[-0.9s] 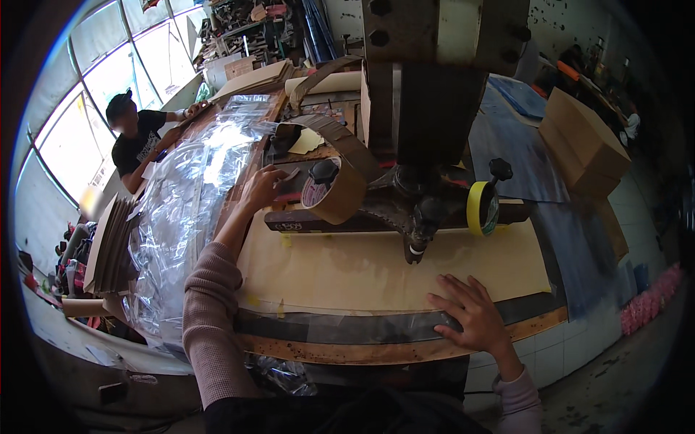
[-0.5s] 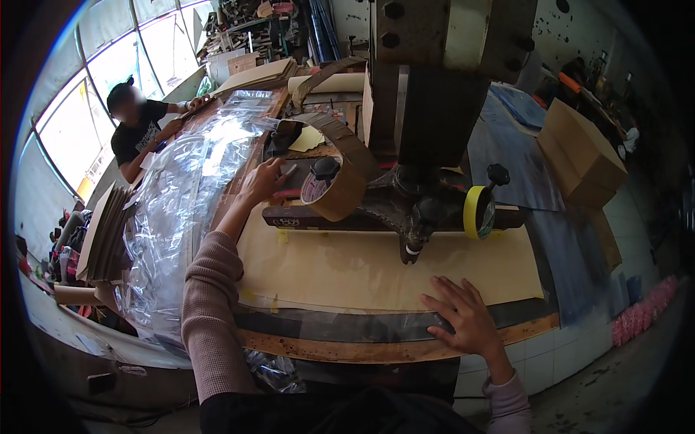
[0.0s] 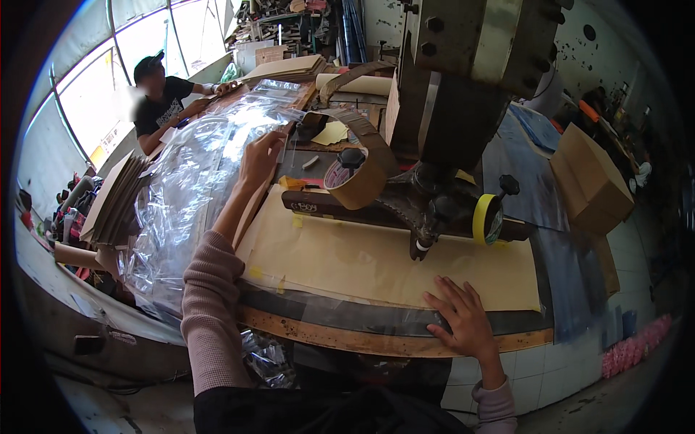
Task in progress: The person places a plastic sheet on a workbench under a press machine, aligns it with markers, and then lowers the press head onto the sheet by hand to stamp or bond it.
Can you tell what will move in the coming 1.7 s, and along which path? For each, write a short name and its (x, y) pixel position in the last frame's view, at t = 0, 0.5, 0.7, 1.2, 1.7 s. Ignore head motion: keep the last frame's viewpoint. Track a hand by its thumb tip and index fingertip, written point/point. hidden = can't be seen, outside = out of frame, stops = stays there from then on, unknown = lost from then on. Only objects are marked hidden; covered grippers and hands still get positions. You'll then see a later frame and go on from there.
clear plastic sheet with seam: (220, 195) (229, 215) stops
clear plastic sheet: (371, 322) (381, 323) (382, 321) (391, 310) (394, 293)
left hand: (281, 144)/(284, 135) (356, 323)/(357, 291) (376, 338)/(376, 302) (377, 324)/(374, 289) (382, 310)/(379, 273)
right hand: (427, 328)/(427, 295) (429, 338)/(428, 305) (427, 342)/(431, 306) (420, 323)/(440, 287) (426, 303)/(441, 270)

